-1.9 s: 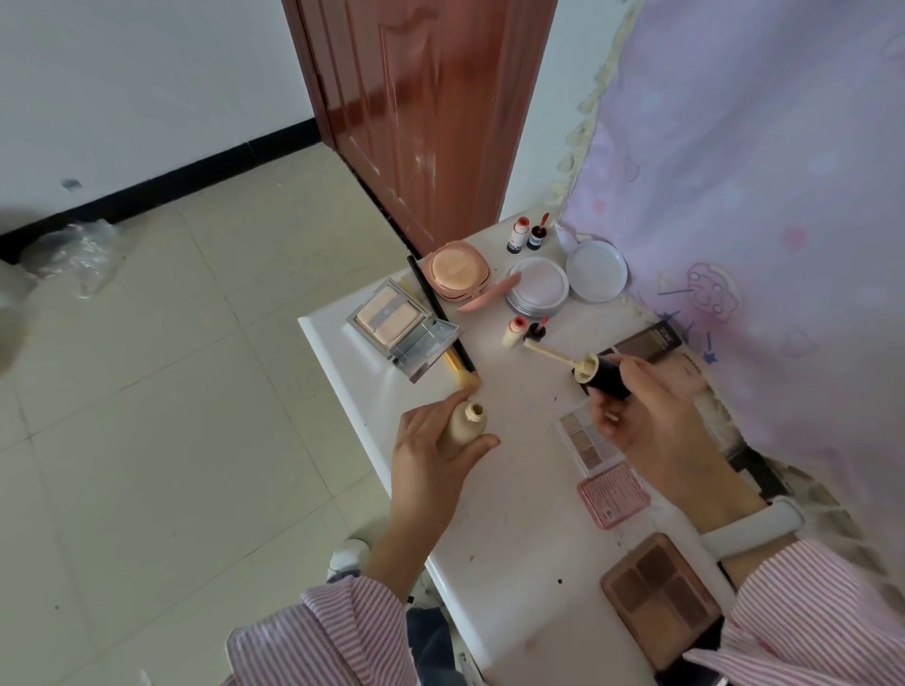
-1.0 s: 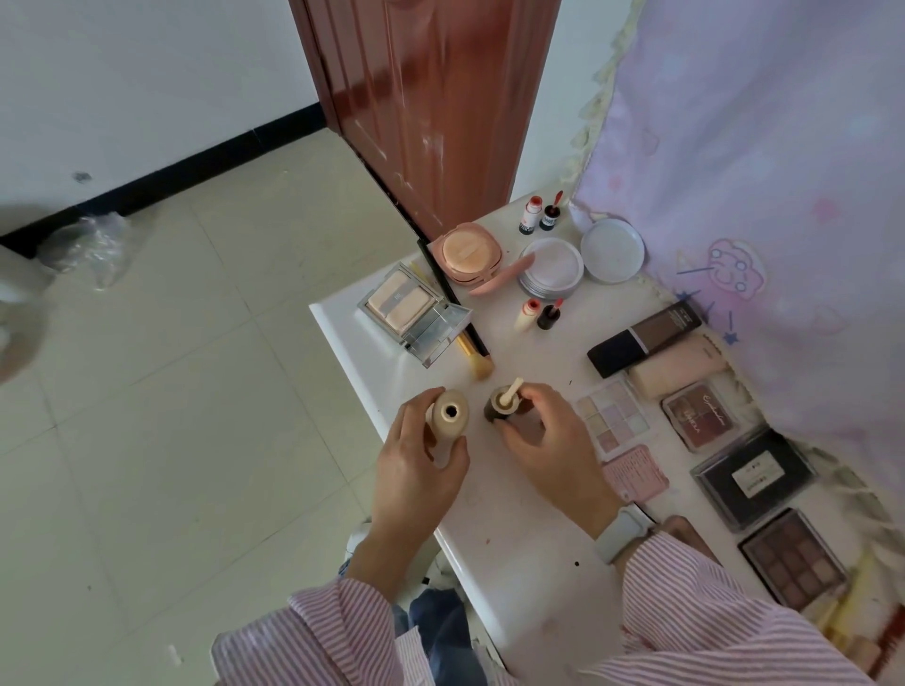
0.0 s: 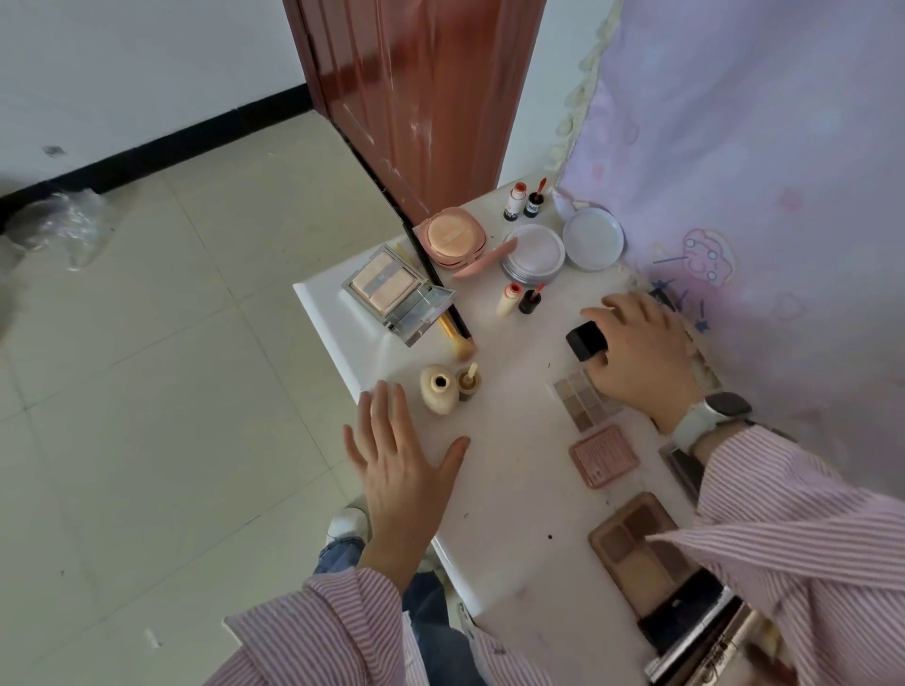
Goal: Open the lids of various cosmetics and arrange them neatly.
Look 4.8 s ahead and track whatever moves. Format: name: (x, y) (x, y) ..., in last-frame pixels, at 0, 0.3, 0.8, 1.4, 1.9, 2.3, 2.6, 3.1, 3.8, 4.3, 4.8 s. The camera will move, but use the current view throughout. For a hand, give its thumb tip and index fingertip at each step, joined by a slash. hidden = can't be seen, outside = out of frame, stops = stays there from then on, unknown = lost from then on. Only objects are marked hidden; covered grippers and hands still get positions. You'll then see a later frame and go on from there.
glass foundation pump bottle: (656, 300) (659, 304) (670, 419) hidden hidden hidden outside (619, 380) (610, 276) stops
black square foundation cap: (587, 339) (576, 333) (698, 330) outside hidden hidden (697, 542) (700, 361) (632, 275) stops
peach cosmetic tube: (651, 355) (651, 355) (651, 355) (651, 355) (651, 355) (651, 355) (651, 355) (651, 355) (651, 355) (651, 355) (641, 407)
left hand: (464, 431)/(394, 386) (461, 434)/(391, 391) (412, 432)/(380, 389) outside unknown
right hand: (598, 354)/(589, 312) (603, 336)/(575, 306) (645, 340)/(673, 297) outside unknown

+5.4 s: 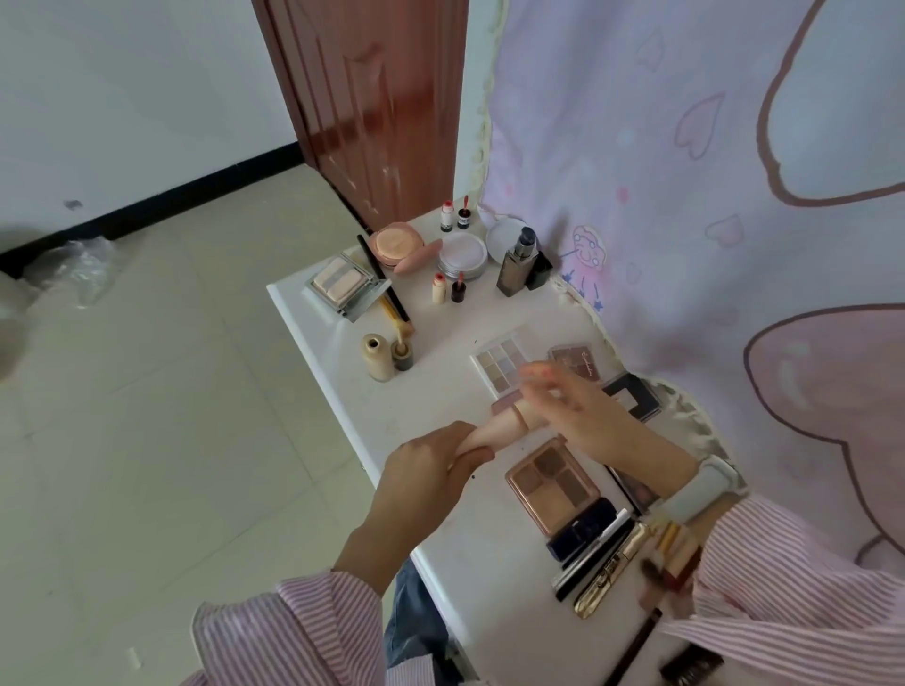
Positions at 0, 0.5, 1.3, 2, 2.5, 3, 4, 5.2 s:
peach cosmetic tube: (491, 433) (486, 428) (446, 339) stops
small cream tube cap: (533, 412) (527, 403) (499, 318) (485, 315) stops
white palette with clear lid: (503, 362) (503, 362) (503, 362) (500, 362) (503, 386) (486, 396) (545, 315) (548, 319)
left hand: (489, 444)/(480, 433) (480, 436)/(473, 424) (443, 356)/(426, 338) (469, 379)/(440, 346) (472, 357)/(512, 374) (482, 368)/(492, 371) (540, 300)/(527, 301) (466, 443)/(464, 409)
right hand: (520, 378)/(511, 373) (516, 391)/(503, 378) (507, 311)/(508, 295) (480, 370)/(506, 317) (488, 412)/(488, 351) (484, 414)/(474, 381) (588, 276)/(592, 279) (553, 368)/(578, 346)

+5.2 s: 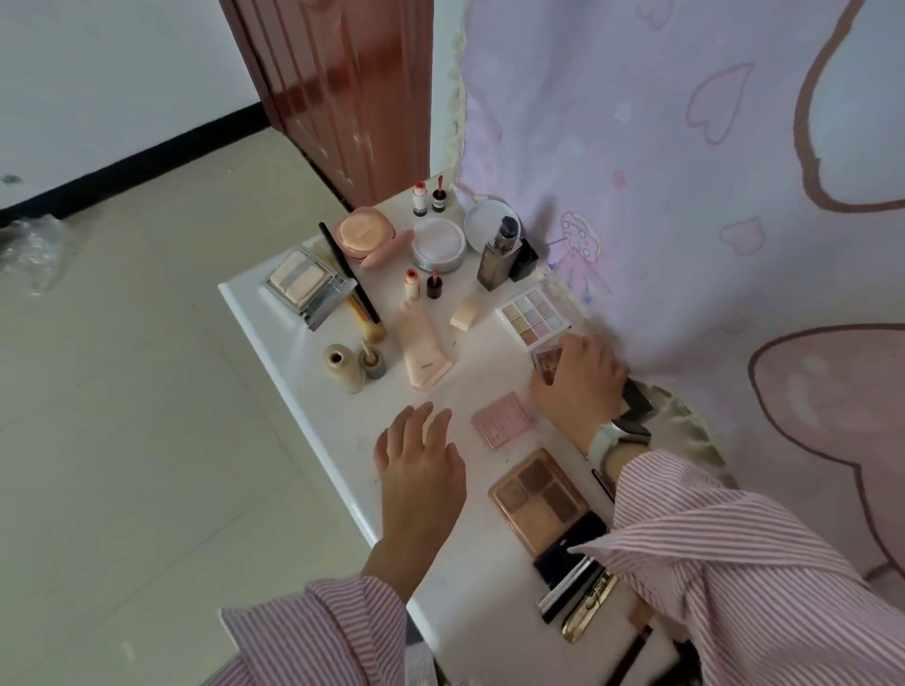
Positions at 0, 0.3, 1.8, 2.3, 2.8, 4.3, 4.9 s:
small four-color eyeshadow palette: (553, 362) (527, 403) (514, 419) (561, 367) stops
pink blush compact: (502, 420) (502, 420) (502, 420) (502, 420) hidden (426, 483) (461, 447)
left hand: (446, 457)/(443, 421) (431, 465)/(430, 439) (494, 393)/(511, 401) (544, 364)/(543, 382) (530, 370)/(525, 349) (426, 463)/(447, 471) (450, 421)/(464, 419)
right hand: (539, 371)/(567, 344) (502, 419)/(514, 382) (574, 377)/(561, 367) (622, 356)/(607, 319) (595, 392)/(589, 366) (440, 502)/(438, 481) (489, 403)/(481, 391)

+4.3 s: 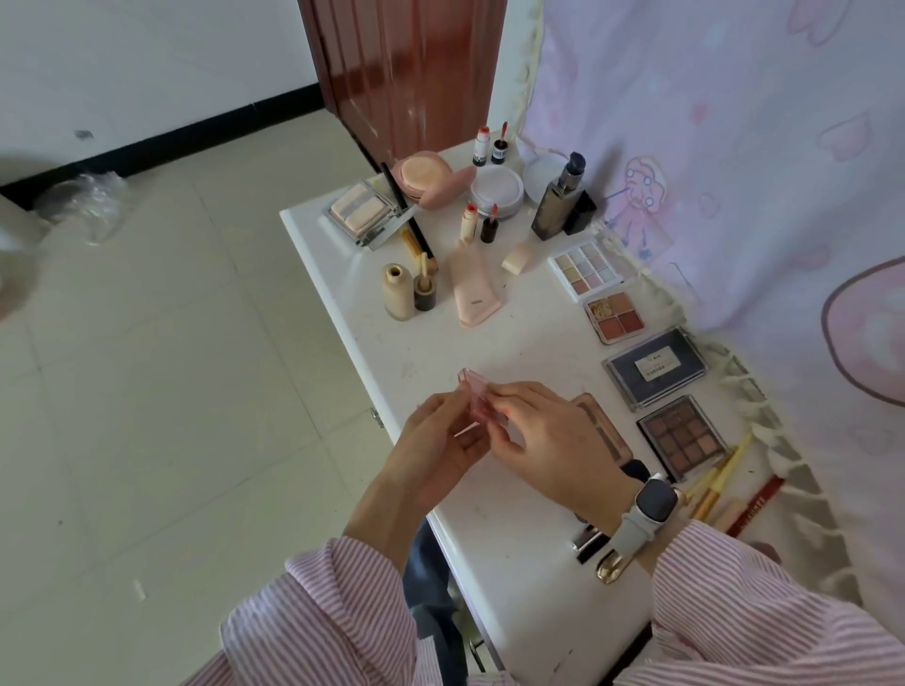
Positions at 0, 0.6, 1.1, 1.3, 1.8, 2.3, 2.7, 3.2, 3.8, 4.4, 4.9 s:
pink blush compact: (477, 395) (511, 372) (530, 305) (529, 305) (528, 294) stops
tan contour palette: (598, 431) (598, 431) (598, 431) (598, 431) (598, 431) (598, 431) (559, 430) (490, 443) (448, 393) (428, 370) (429, 372)
left hand: (475, 382)/(493, 396) (499, 350)/(511, 354) (533, 341)/(501, 304) (528, 333)/(495, 300) (514, 323)/(493, 286) (495, 406)/(484, 361) (482, 424)/(476, 398) (462, 399)/(520, 423) (426, 368)/(439, 391) (422, 389)/(391, 357) (525, 470)/(523, 438)
right hand: (485, 422)/(483, 407) (542, 331)/(532, 323) (575, 265)/(580, 290) (572, 262)/(575, 284) (584, 248)/(578, 240) (571, 397)/(575, 372) (527, 453)/(552, 377) (487, 478)/(489, 415) (529, 359)/(512, 364) (531, 336)/(518, 339) (604, 385)/(619, 348)

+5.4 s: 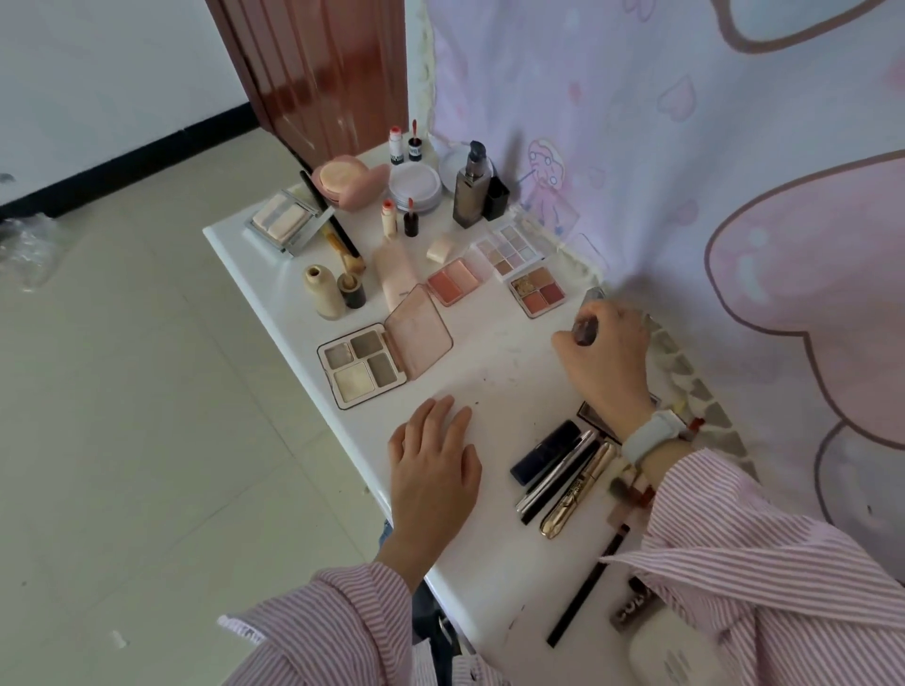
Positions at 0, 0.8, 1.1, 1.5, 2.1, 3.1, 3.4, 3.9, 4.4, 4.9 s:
black mirrored powder compact: (588, 320) (506, 422) (490, 424) (476, 425) (496, 425) (527, 390) (542, 376) (506, 360) (478, 351) (477, 352)
left hand: (466, 445)/(463, 416) (496, 418)/(481, 391) (485, 397)/(503, 410) (457, 374)/(478, 401) (497, 392)/(482, 385) (493, 358)/(525, 363) (515, 358)/(518, 349) (492, 394)/(471, 358) (493, 425)/(468, 385) (458, 476)/(446, 437)
right hand: (560, 336)/(572, 327) (528, 425)/(517, 371) (510, 398)/(502, 378) (496, 410)/(485, 410) (512, 418)/(489, 412) (545, 381)/(537, 386) (556, 367)/(547, 371) (563, 330)/(555, 345) (536, 305)/(530, 295) (529, 458)/(513, 432)

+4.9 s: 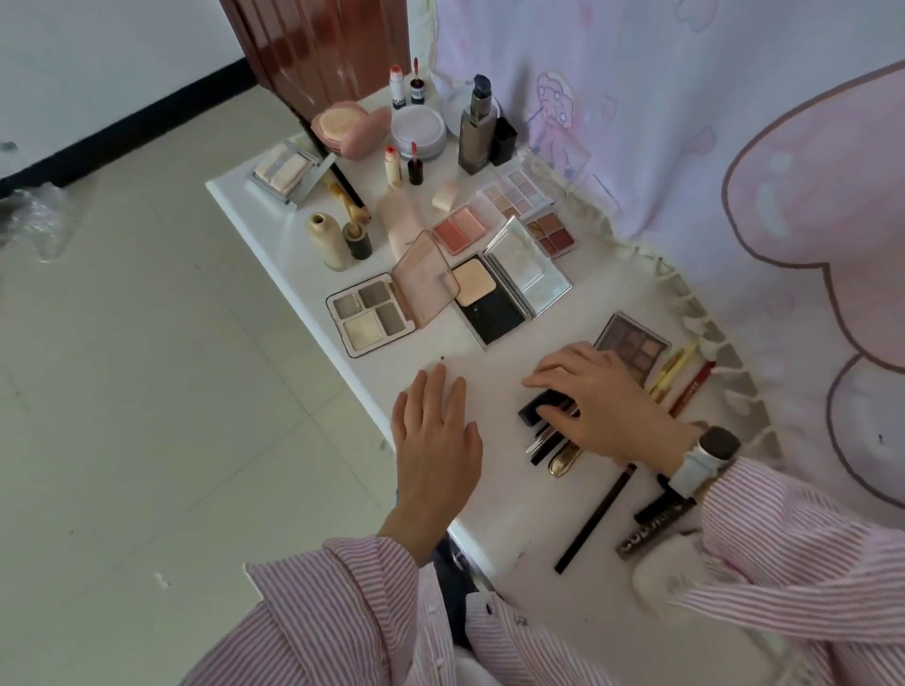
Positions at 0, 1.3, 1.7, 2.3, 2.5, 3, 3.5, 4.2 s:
navy and purple lipstick: (534, 412) (457, 404) (407, 360) (394, 357) (390, 358) (401, 346) stops
navy lipstick cap: (563, 395) (584, 329) (496, 367) (451, 362) (427, 354) (419, 338) stops
dark nine-pan eyeshadow palette: (629, 349) (629, 349) (629, 349) (629, 349) (629, 349) (629, 349) (611, 347) (548, 412)
left hand: (467, 420)/(455, 384) (475, 401)/(471, 407) (424, 355)/(412, 343) (409, 366)/(393, 347) (400, 367)/(390, 349) (410, 358)/(394, 334) (483, 425)/(475, 394) (499, 385)/(522, 383)
right hand: (538, 400)/(522, 376) (580, 318)/(576, 310) (503, 360)/(484, 349) (444, 371)/(443, 346) (426, 361)/(420, 335) (433, 344)/(427, 308) (588, 350)/(605, 307) (524, 460)/(552, 333)

